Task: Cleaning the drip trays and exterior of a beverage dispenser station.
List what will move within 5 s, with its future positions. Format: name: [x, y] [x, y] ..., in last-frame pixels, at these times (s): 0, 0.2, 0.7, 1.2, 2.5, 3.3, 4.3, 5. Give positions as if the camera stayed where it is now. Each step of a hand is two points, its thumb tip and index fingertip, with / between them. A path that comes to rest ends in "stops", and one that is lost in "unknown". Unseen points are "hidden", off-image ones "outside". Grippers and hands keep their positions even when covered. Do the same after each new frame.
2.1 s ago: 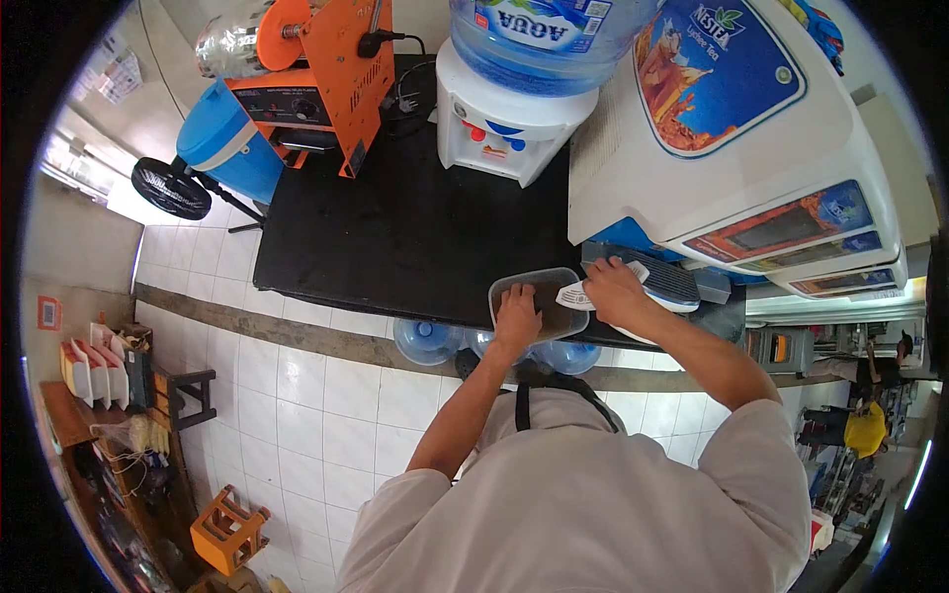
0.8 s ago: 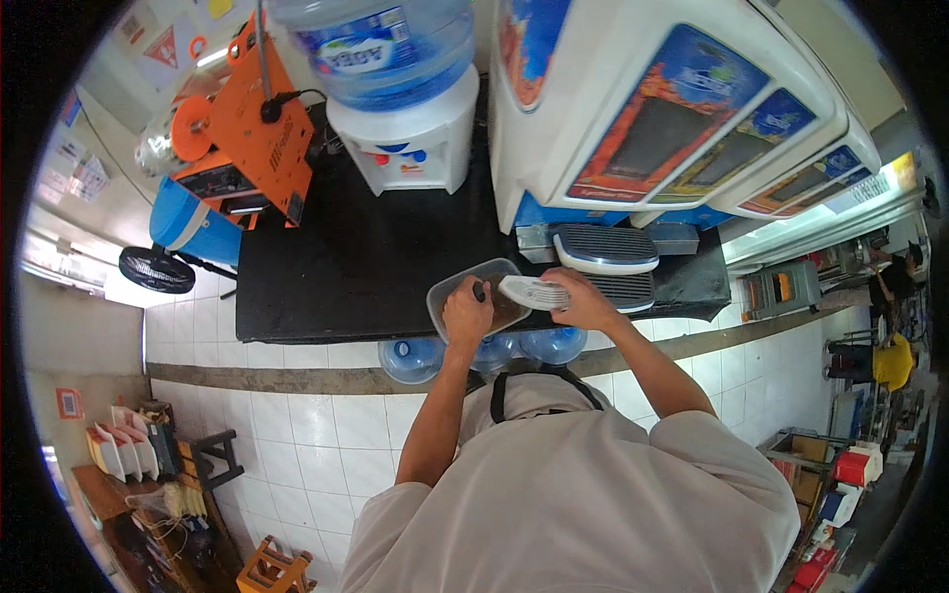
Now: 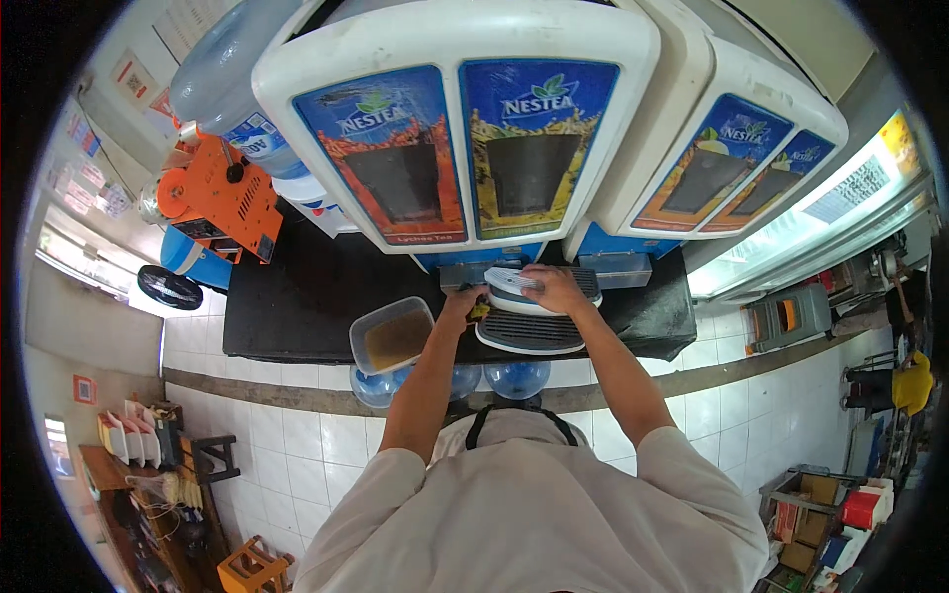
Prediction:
small white curved grate: [512, 282] [536, 279] [566, 280] [546, 310] [543, 317] [522, 341] [512, 324] [546, 313]
drip tray with dark grille: [546, 289] [546, 289] [550, 291] [533, 320] [526, 316] [510, 334] [501, 320] [524, 329]
drip tray with dark grille: [529, 332] [529, 332] [529, 332] [529, 332] [529, 332] [469, 332] [494, 365] [487, 359]
yellow and dark scouring sponge: [477, 313] [493, 315] [494, 304] [467, 323] [521, 374] [499, 400] [480, 386] [492, 397]
left hand: [492, 286]/[484, 289] [503, 282]/[488, 278] [512, 278]/[487, 269] [483, 320]/[480, 320] [516, 353]/[527, 355] [485, 362]/[502, 366] [471, 351]/[480, 359] [489, 363]/[490, 363]
right hand: [526, 294]/[525, 277] [547, 292]/[550, 275] [578, 281]/[608, 273] [554, 314]/[596, 299] [556, 340]/[568, 315] [525, 365]/[543, 338] [513, 340]/[512, 318] [546, 334]/[543, 320]

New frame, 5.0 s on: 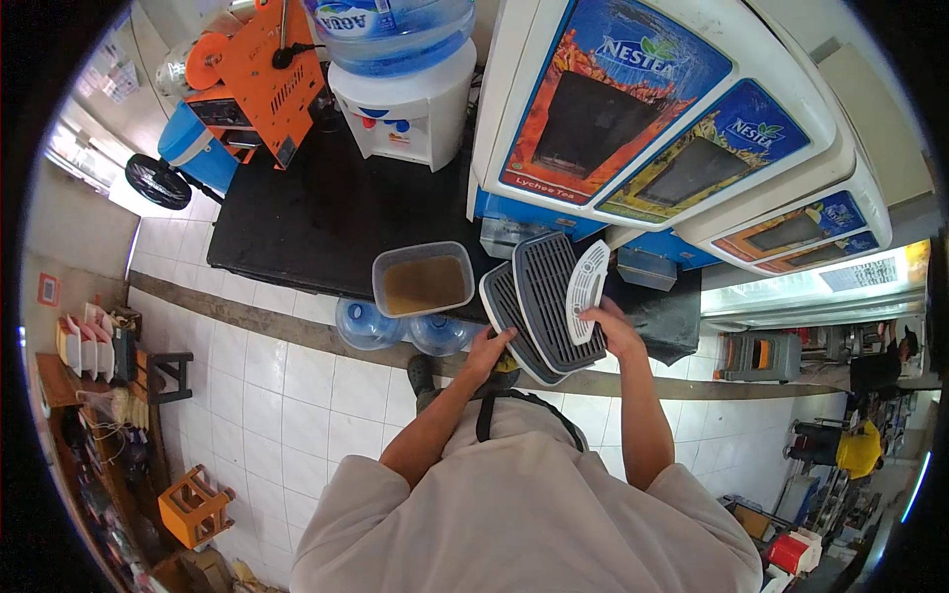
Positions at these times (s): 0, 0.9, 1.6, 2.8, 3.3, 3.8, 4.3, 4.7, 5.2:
clear plastic container: [423, 279] hidden [437, 271] [679, 477] [702, 517] [738, 501] [767, 479] [788, 457] [803, 435]
small white curved grate: [586, 292] [465, 265] [380, 263] [695, 358] [770, 384] [809, 366] [819, 371] [828, 387] [830, 395]
drip tray with dark grille: [558, 302] [436, 286] [358, 291] [678, 361] [762, 381] [803, 367] [815, 370] [826, 385] [828, 392]
drip tray with dark grille: [513, 323] [382, 289] hidden [659, 430] [745, 415] [789, 403] hidden hidden hidden
yellow and dark scouring sponge: [506, 363] [417, 356] [350, 360] [644, 386] [743, 386] [793, 373] [808, 382] [817, 387] [824, 392]
left hand: [513, 328]/[508, 327] [408, 319]/[408, 306] [326, 319]/[347, 310] [665, 351]/[667, 361] [757, 366]/[753, 377] [804, 359]/[801, 368] [818, 360]/[813, 368] [827, 377]/[824, 383] [829, 384]/[825, 389]
right hand: [584, 313]/[578, 298] [478, 298]/[465, 263] [465, 266]/[472, 265] [691, 510]/[682, 513] [713, 539]/[709, 536] [752, 515]/[747, 514] [778, 489]/[774, 487] [799, 466]/[795, 468] [811, 445]/[808, 446]

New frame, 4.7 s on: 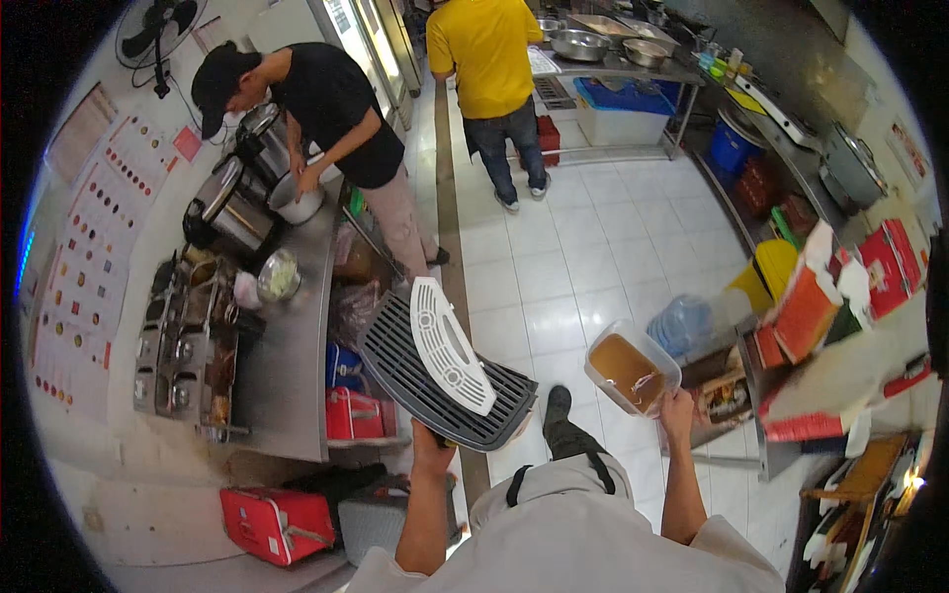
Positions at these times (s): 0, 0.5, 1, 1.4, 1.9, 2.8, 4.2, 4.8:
clear plastic container: [632, 369] [571, 235] [515, 171] [489, 151] [440, 151] [413, 105] [458, 56] [462, 40]
small white curved grate: [448, 348] [474, 211] [455, 133] [422, 115] [375, 84] [364, 72] [408, 33] [416, 22]
drip tray with dark grille: [442, 374] [467, 232] [446, 146] [421, 126] [378, 95] [364, 82] [403, 38] [411, 26]
yellow and dark scouring sponge: [452, 452] [465, 281] [445, 177] [428, 150] [388, 112] [366, 98] [397, 47] [405, 34]
left hand: [413, 401]/[438, 385] [443, 250]/[460, 246] [427, 160]/[440, 160] [406, 138]/[416, 138] [370, 105]/[377, 103] [352, 87]/[363, 89] [393, 42]/[400, 42] [404, 29]/[407, 30]
right hand: [669, 387]/[667, 396] [606, 241]/[607, 249] [538, 171]/[541, 178] [492, 154]/[495, 160] [461, 149]/[465, 152] [432, 104]/[435, 110] [467, 53]/[466, 58] [470, 39]/[470, 43]

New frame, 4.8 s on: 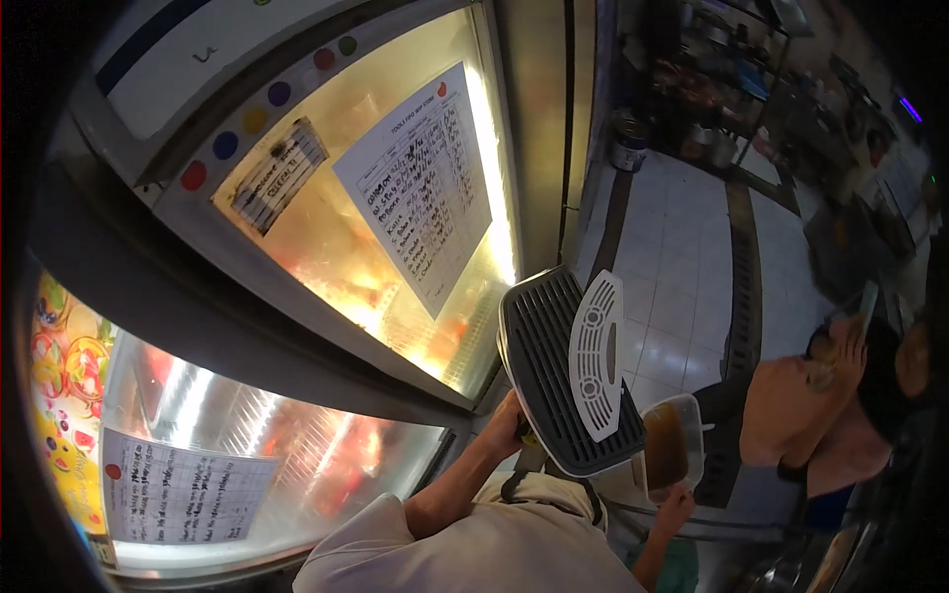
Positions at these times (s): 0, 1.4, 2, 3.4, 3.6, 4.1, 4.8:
clear plastic container: [669, 446] [679, 364] [674, 363] [690, 341] [711, 318] [751, 286] [779, 241]
small white curved grate: [596, 356] [601, 298] [589, 289] [646, 219] [666, 180] [680, 122] [712, 110]
drip tray with dark grille: [568, 374] [578, 319] [568, 310] [638, 232] [658, 188] [682, 135] [720, 120]
drip tray with dark grille: hidden hidden hidden hidden hidden [703, 173] [733, 150]
yellow and dark scouring sponge: [523, 428] [560, 381] [551, 373] hidden hidden hidden [711, 128]
left hand: [534, 393]/[548, 383] [556, 342]/[567, 336] [548, 334]/[559, 330] [616, 227]/[632, 236] [638, 179]/[651, 191] [672, 130]/[683, 140] [710, 112]/[715, 122]
right hand: [678, 487]/[670, 491] [695, 395]/[689, 403] [693, 393]/[687, 400] [705, 370]/[695, 378] [721, 343]/[712, 349] [752, 304]/[745, 307] [784, 250]/[779, 257]

